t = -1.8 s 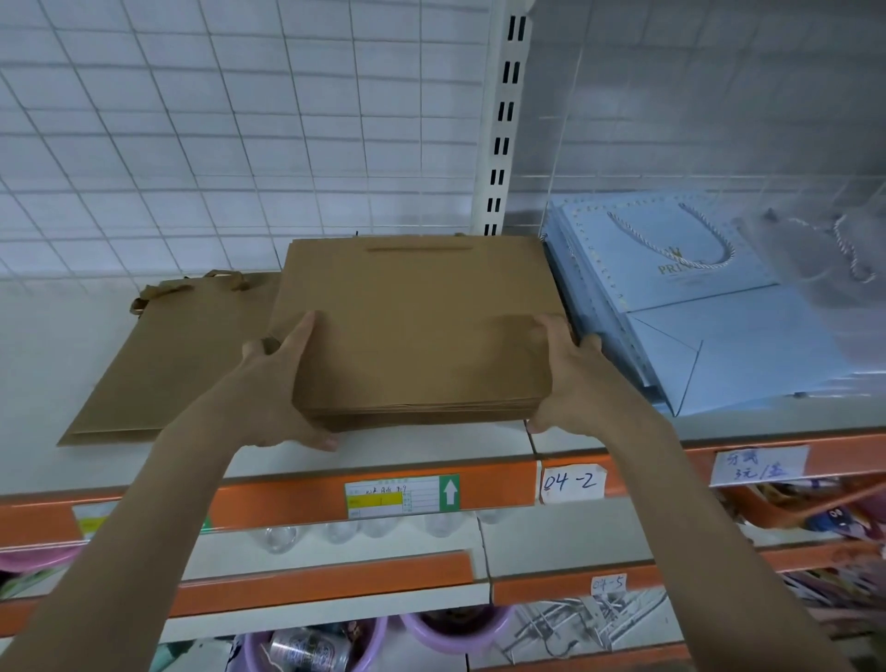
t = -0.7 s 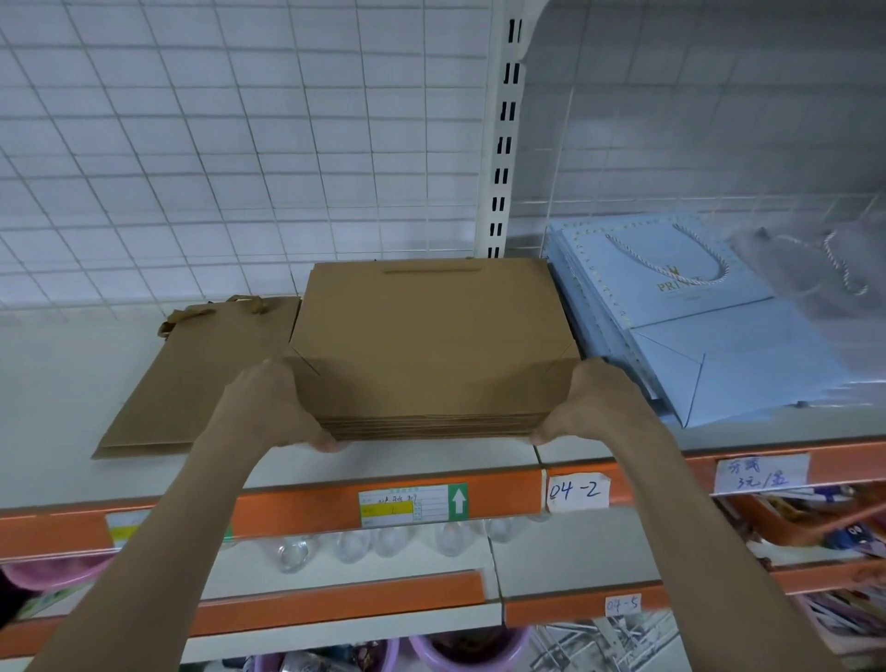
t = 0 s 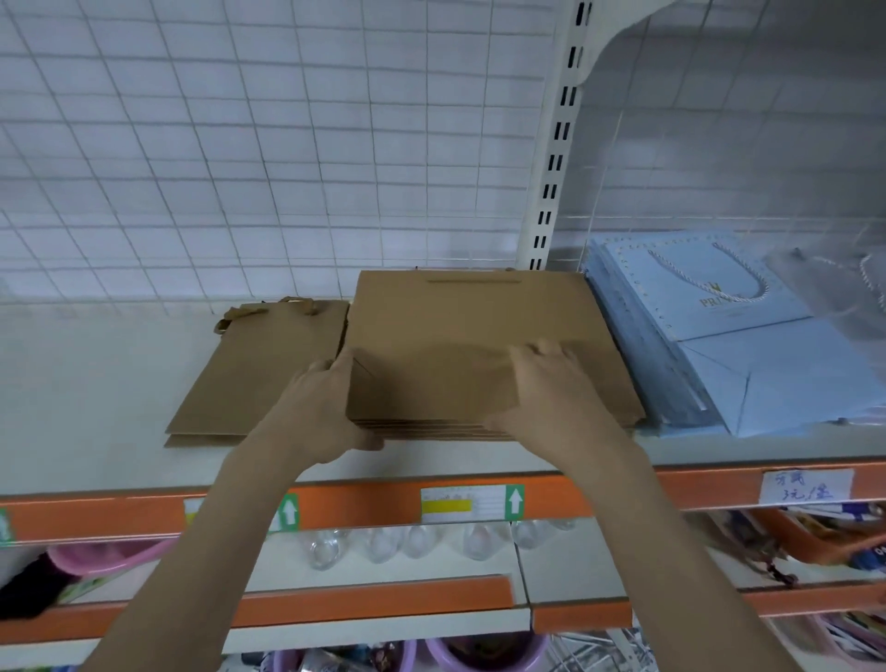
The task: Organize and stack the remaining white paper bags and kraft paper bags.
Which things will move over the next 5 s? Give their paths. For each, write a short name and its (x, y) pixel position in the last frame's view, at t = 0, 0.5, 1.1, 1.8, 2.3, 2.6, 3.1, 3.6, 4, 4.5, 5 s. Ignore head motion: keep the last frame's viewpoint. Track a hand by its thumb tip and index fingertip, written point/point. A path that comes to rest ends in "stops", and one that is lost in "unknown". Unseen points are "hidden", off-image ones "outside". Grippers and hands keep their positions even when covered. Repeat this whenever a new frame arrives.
stack of small kraft paper bags: (266, 367) (275, 368) (291, 359) (297, 330) stops
stack of light blue gift bags: (727, 327) (727, 327) (727, 327) (727, 327) (727, 327) (709, 331) (688, 330) (683, 327) (700, 326) (704, 325) (710, 326)
left hand: (388, 444)/(367, 354) (222, 441)/(197, 368) (223, 416)/(206, 397) (542, 412)/(533, 396) (722, 410)/(675, 369) (814, 444)/(705, 321) (742, 444)/(680, 318) (732, 440)/(652, 314) (742, 432)/(654, 382) (709, 432)/(646, 337) (682, 430)/(640, 350)
right hand: (485, 413)/(504, 358) (251, 420)/(268, 380) (296, 426)/(313, 392) (593, 400)/(589, 393) (798, 384)/(775, 357) (842, 414)/(853, 341) (831, 439)/(814, 360) (814, 429)/(810, 366) (822, 428)/(831, 400) (829, 431)/(831, 388) (816, 439)/(832, 389)

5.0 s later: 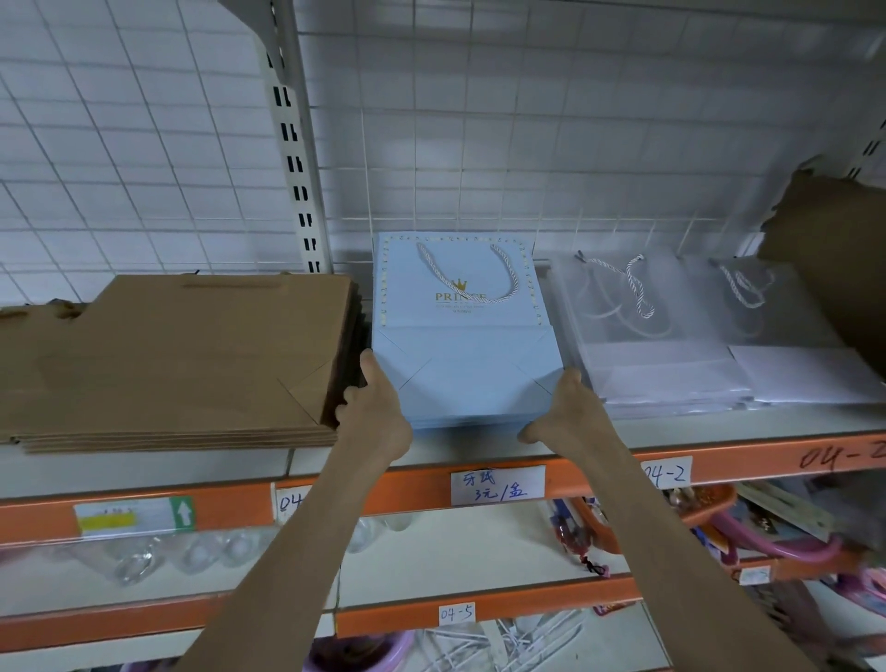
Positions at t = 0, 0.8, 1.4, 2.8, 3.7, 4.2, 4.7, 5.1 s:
stack of translucent white bags: (645, 333) (645, 333) (645, 333) (599, 334) (618, 334) (592, 330) stops
stack of translucent white bags: (779, 333) (779, 333) (779, 333) (779, 333) (779, 333) (767, 337) (740, 330) (727, 328)
left hand: (401, 433)/(369, 354) (417, 429)/(352, 336) (535, 404)/(500, 332) (643, 415)/(547, 350) (656, 403)/(625, 319) (756, 404)/(710, 338) (787, 410)/(694, 330) (779, 410)/(683, 340)
right hand: (521, 437)/(550, 388) (522, 434)/(547, 393) (627, 380)/(620, 353) (681, 398)/(677, 359) (765, 380)/(750, 349) (846, 410)/(852, 330) (817, 415)/(813, 326) (816, 408)/(795, 352)

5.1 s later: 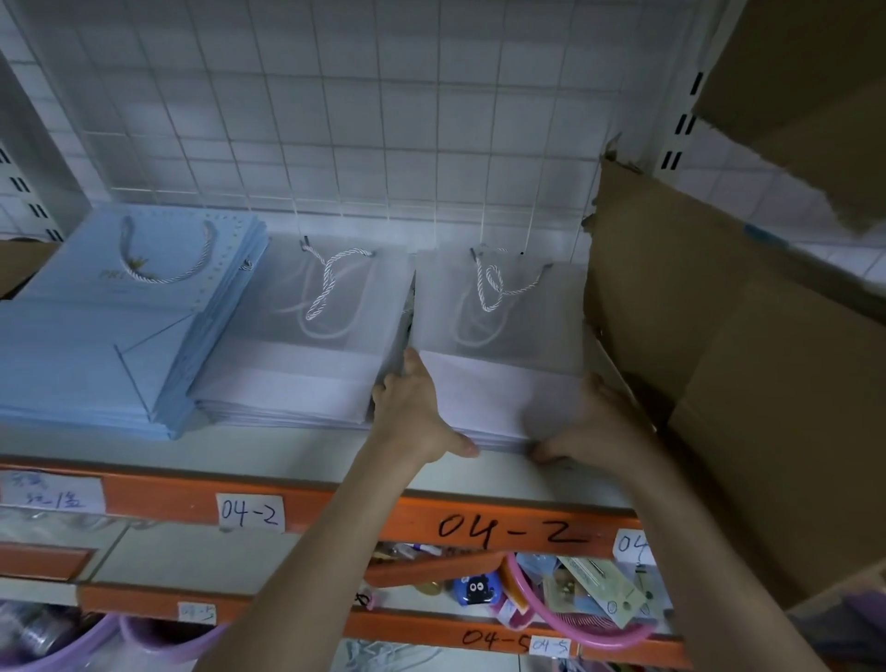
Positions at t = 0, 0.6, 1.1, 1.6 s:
left hand: (479, 457)/(410, 354) (472, 441)/(419, 408) (449, 442)/(423, 406) (328, 412)/(342, 368)
right hand: (537, 462)/(568, 387) (548, 462)/(562, 435) (557, 471)/(575, 433) (531, 438)/(546, 390)

